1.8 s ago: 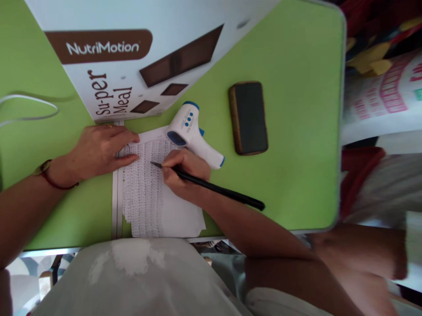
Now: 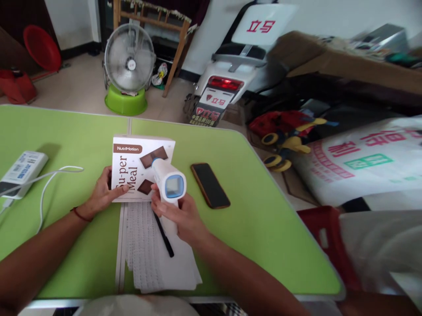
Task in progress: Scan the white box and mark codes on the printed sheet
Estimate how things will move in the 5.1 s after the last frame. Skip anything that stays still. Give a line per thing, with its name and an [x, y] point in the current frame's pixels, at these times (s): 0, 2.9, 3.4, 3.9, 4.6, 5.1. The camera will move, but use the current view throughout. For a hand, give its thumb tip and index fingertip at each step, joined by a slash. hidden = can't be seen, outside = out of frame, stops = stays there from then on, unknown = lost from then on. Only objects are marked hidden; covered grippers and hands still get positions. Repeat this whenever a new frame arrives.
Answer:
black pen: [163, 233] [163, 233] [163, 233] [165, 224] [182, 235] [183, 229]
white and blue handheld scanner: [169, 186] [164, 189] [181, 197] stops
white NutriMotion box: [142, 169] [142, 165] [142, 150] [149, 153] stops
left hand: [130, 186]/[119, 170] [132, 185]/[123, 167] [131, 179]/[122, 161] [139, 206]/[136, 197] [134, 198]/[135, 198] [135, 193]/[136, 195]
right hand: [151, 202]/[152, 195] [150, 195]/[151, 195] [175, 207]/[179, 198] [158, 218]/[159, 216] [158, 215]/[155, 218] [156, 210]/[153, 205]

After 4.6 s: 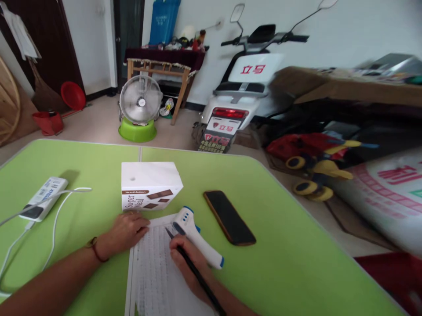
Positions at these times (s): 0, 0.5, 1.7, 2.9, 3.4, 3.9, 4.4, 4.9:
black pen: [196, 273] [197, 265] [191, 247] stops
left hand: [146, 226]/[147, 226] [147, 220]/[148, 222] [158, 240]/[155, 221] stops
right hand: [172, 248]/[169, 251] [169, 242]/[166, 236] [174, 249]/[174, 248] [172, 250]/[173, 256] [174, 249]/[175, 256] stops

